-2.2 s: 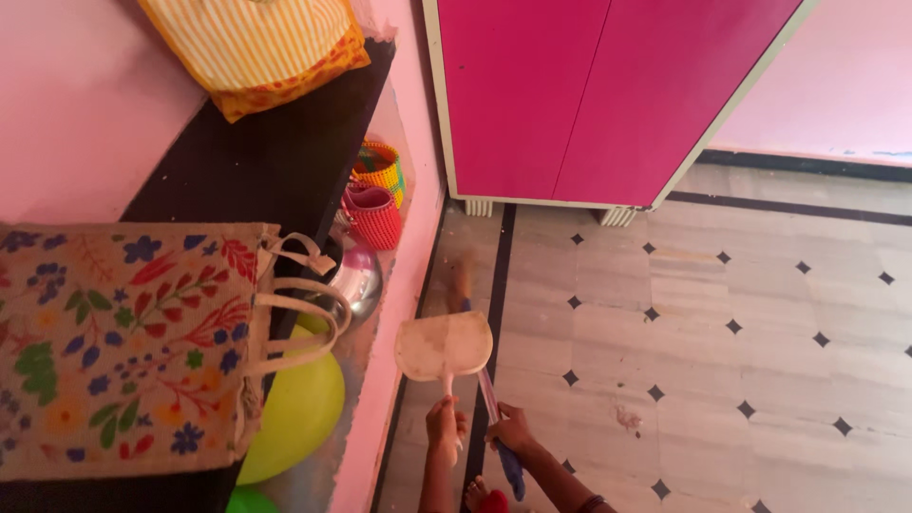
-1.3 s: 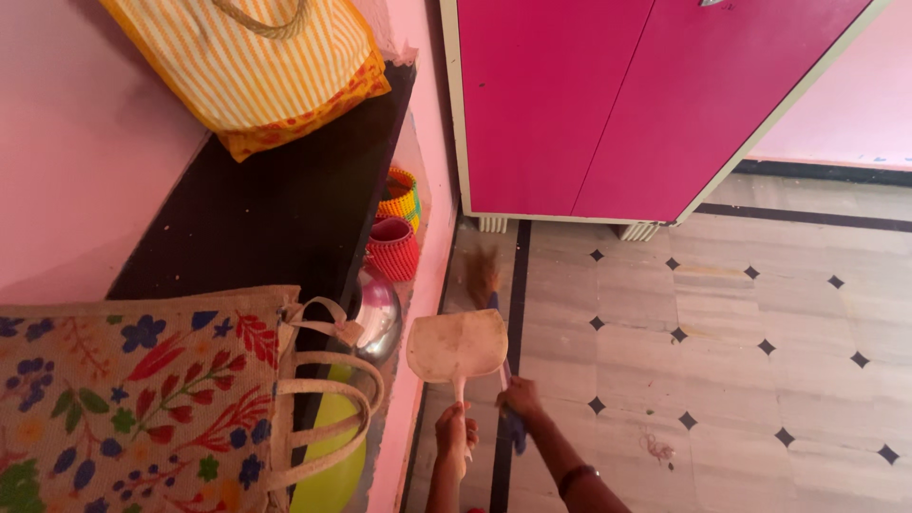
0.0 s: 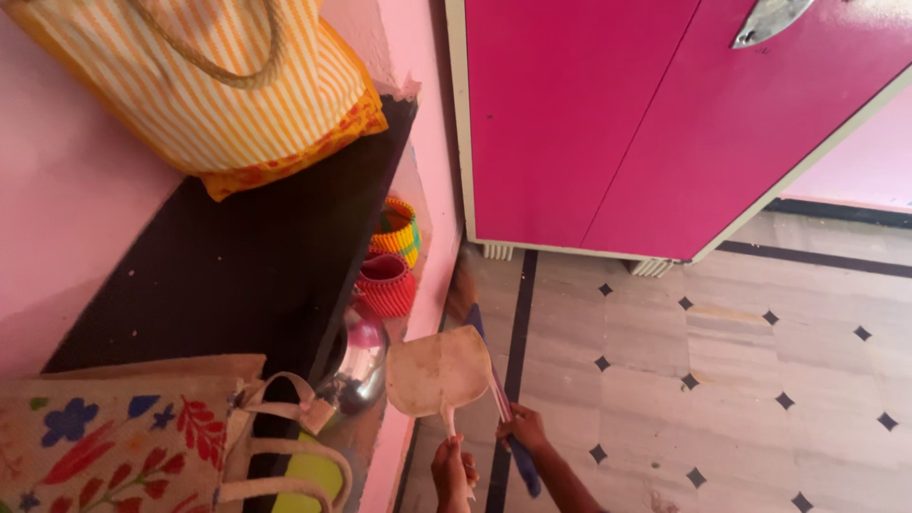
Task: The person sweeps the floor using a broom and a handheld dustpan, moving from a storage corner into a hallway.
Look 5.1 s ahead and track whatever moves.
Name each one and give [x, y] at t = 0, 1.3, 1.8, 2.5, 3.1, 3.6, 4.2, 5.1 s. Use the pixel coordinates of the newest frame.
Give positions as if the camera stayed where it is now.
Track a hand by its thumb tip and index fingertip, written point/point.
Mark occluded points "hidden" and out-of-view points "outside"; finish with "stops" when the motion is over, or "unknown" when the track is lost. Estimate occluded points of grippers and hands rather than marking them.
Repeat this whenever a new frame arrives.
beige plastic dustpan: [439, 373] [480, 379] [482, 381] [486, 387] [519, 394] [513, 398] [516, 408] [538, 411]
grass broom with blue handle: [492, 376] [552, 360] [558, 338] [602, 390] [693, 453] [642, 451] [578, 454] [581, 467]
left hand: [453, 432]/[463, 430] [485, 438]/[491, 437] [486, 441]/[493, 441] [486, 453]/[494, 451] [513, 467]/[520, 467] [512, 470]/[518, 472] [515, 480]/[522, 480] [541, 486]/[547, 486]
right hand: [493, 425]/[494, 416] [556, 421]/[564, 389] [545, 387]/[555, 365] [562, 435]/[571, 434] outside/[665, 497] outside/[640, 501] outside outside/[584, 505]

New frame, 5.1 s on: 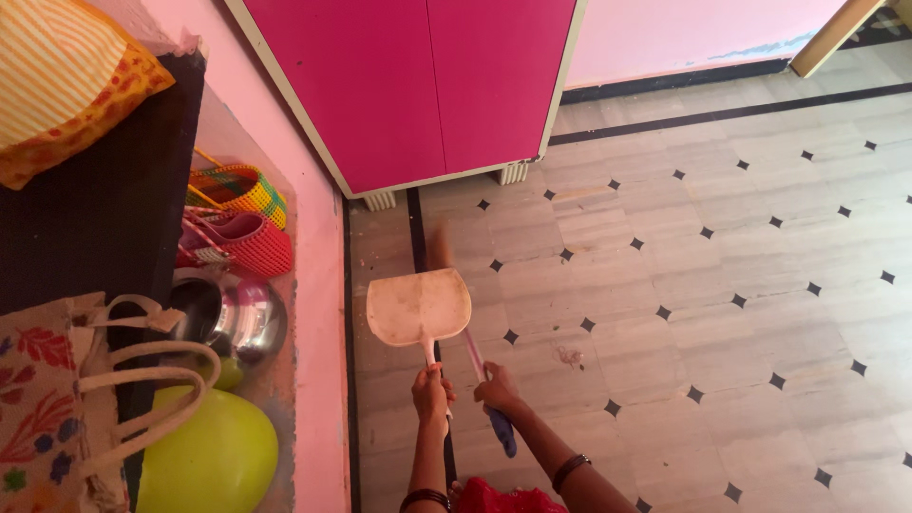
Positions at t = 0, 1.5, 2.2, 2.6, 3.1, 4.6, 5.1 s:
beige plastic dustpan: [419, 309] [398, 301] [392, 282] [420, 291] [438, 289] [488, 341] [492, 357]
grass broom with blue handle: [469, 342] [480, 318] [439, 308] [547, 289] [470, 334] [621, 364] [507, 461]
left hand: [435, 364]/[443, 364] [408, 351]/[418, 351] [401, 332]/[410, 334] [423, 343]/[433, 343] [444, 342]/[454, 343] [491, 400]/[499, 400] [495, 417]/[504, 415]
right hand: [472, 391]/[480, 371] [494, 368]/[502, 370] [433, 346]/[445, 347] [530, 316]/[537, 324] [478, 382]/[488, 374] [614, 418]/[623, 412] outside/[532, 493]

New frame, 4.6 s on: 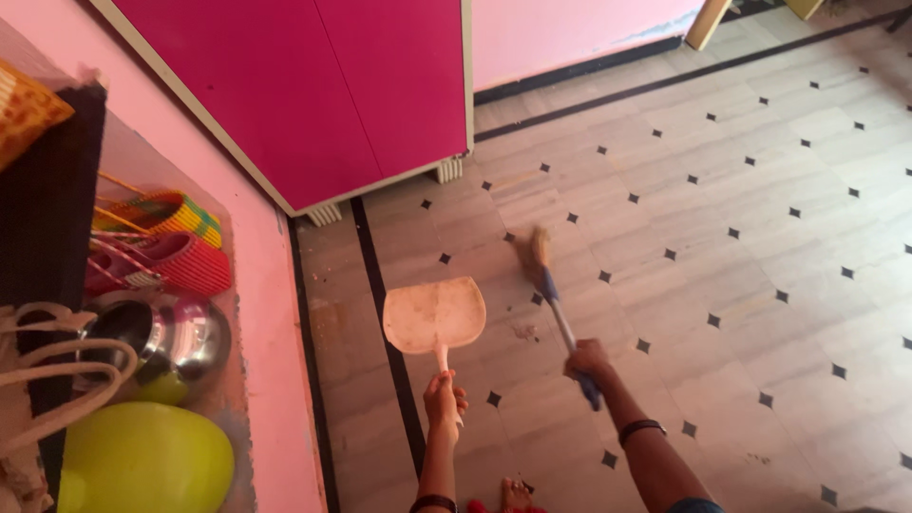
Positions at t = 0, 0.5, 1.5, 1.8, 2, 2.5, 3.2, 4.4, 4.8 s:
beige plastic dustpan: [435, 318] [440, 331] [461, 363] [462, 363] [465, 358] [479, 374] [487, 379] [425, 334] [383, 316]
grass broom with blue handle: [560, 316] [471, 425] [442, 434] [547, 436] [593, 382] [528, 431] [613, 383] [507, 327] [410, 351]
left hand: [446, 371]/[455, 371] [451, 385]/[461, 383] [468, 417]/[479, 416] [466, 414]/[476, 414] [467, 413]/[477, 415] [489, 427]/[498, 427] [498, 436]/[507, 435] [434, 379]/[445, 380] [402, 356]/[412, 356]
right hand: [561, 365]/[569, 359] [510, 475]/[499, 450] [511, 507]/[503, 476] [577, 452]/[576, 469] [610, 442]/[618, 439] [563, 492]/[553, 454] [618, 448]/[629, 430] [501, 402]/[511, 385] [438, 387]/[437, 372]

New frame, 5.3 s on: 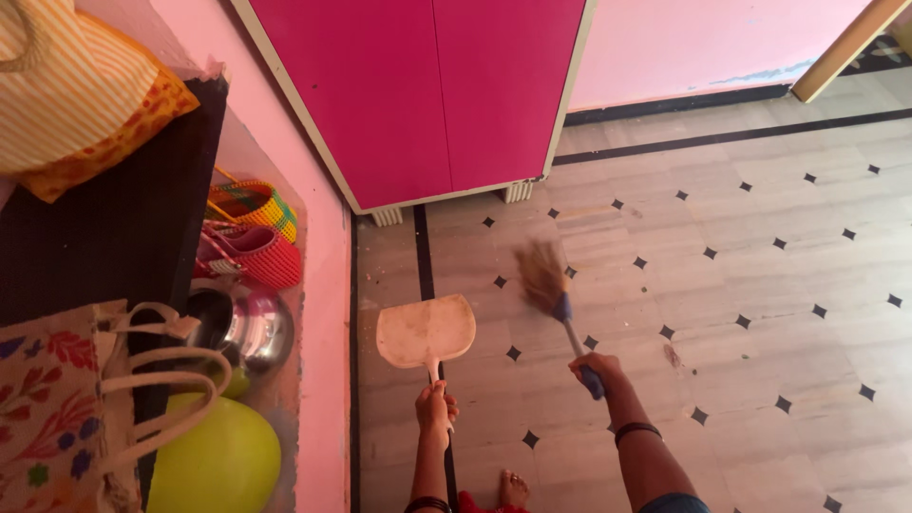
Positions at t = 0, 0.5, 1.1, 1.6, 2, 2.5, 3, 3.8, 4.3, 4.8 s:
beige plastic dustpan: [426, 333] [402, 308] [373, 308] [355, 312] [365, 305] [375, 298] [375, 295] [389, 289] [419, 298] [439, 304]
grass broom with blue handle: [566, 319] [426, 348] [468, 314] [407, 324] [442, 296] [443, 286] [450, 261] [511, 274] [458, 334] [541, 307]
left hand: [438, 378]/[448, 381] [419, 353]/[426, 352] [388, 353]/[396, 353] [369, 358]/[378, 356] [382, 348]/[391, 347] [387, 342]/[396, 342] [387, 338]/[396, 339] [403, 337]/[412, 337] [424, 346]/[433, 348] [433, 348]/[442, 353]
right hand: [563, 359]/[569, 364] [447, 397]/[451, 370] [451, 371]/[461, 360] [417, 372]/[419, 358] [430, 344]/[434, 331] [433, 326]/[436, 320] [449, 293]/[454, 292] [502, 312]/[507, 316] [462, 383]/[473, 358] [551, 354]/[553, 356]

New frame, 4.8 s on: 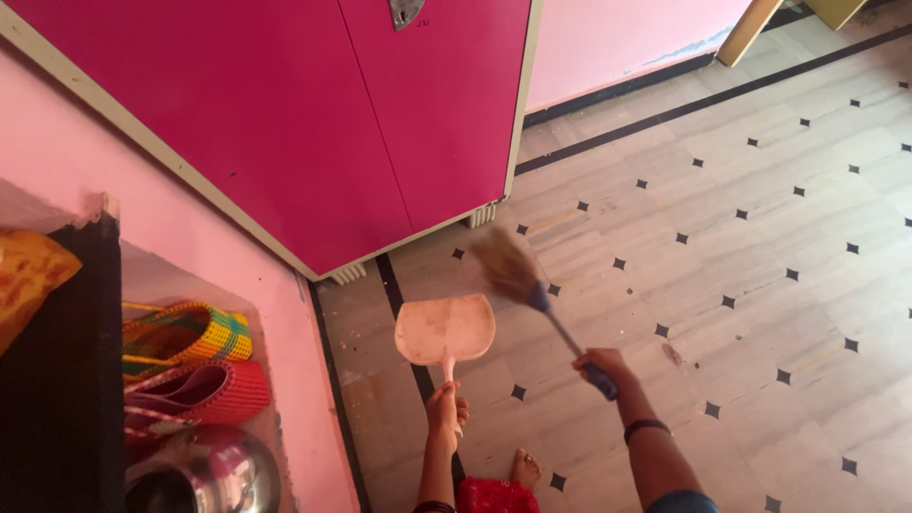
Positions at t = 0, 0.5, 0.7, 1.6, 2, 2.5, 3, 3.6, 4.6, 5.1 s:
beige plastic dustpan: [445, 332] [444, 332] [458, 332] [486, 372] [518, 388] [517, 405] [521, 435] [532, 488] [566, 510] outside
grass broom with blue handle: [549, 313] [512, 330] [521, 364] [529, 431] [640, 401] [590, 430] [668, 420] outside outside outside
left hand: [450, 380]/[459, 382] [453, 381]/[462, 381] [465, 382]/[474, 383] [500, 426]/[509, 424] [530, 442]/[538, 441] [542, 460]/[547, 455] [544, 495]/[551, 491] outside outside outside
right hand: [569, 360]/[571, 361] [521, 401]/[525, 372] [560, 411]/[558, 403] [580, 490]/[568, 460] [678, 460]/[686, 463] [634, 499]/[619, 453] [706, 482]/[716, 476] outside outside outside

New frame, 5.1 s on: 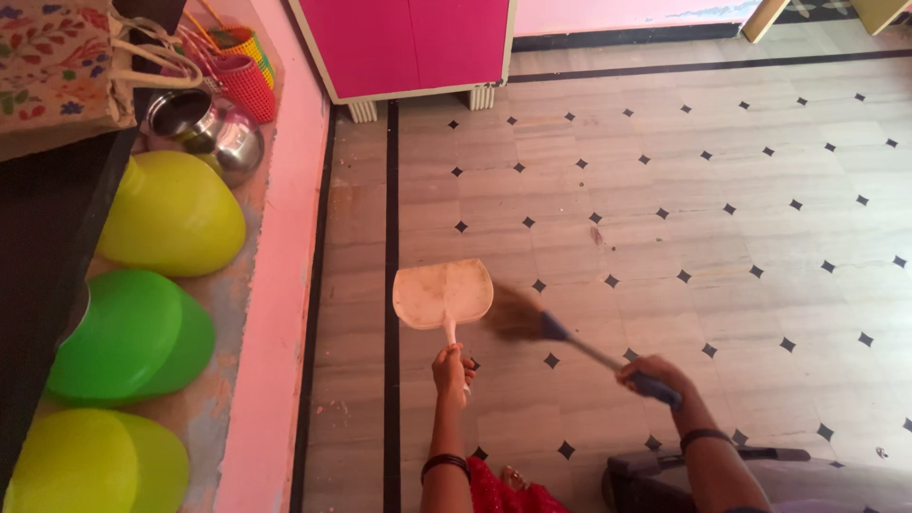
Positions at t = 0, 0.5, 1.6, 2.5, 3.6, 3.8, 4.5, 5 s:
beige plastic dustpan: [443, 296] [448, 295] [390, 268] [390, 228] [351, 179] [346, 170] [366, 136] [410, 133]
grass broom with blue handle: [577, 343] [523, 331] [452, 301] [413, 268] [391, 203] [424, 181] [391, 170] [486, 153]
left hand: [454, 343]/[463, 342] [458, 343]/[465, 344] [396, 311]/[407, 314] [394, 264]/[403, 274] [357, 210]/[366, 219] [351, 202]/[359, 212] [365, 167]/[369, 179] [399, 163]/[403, 175]
right hand: [609, 371]/[612, 379] [547, 394]/[547, 382] [488, 337]/[488, 326] [442, 292]/[443, 284] [405, 236]/[411, 235] [432, 214]/[432, 217] [399, 200]/[402, 200] [471, 182]/[474, 184]

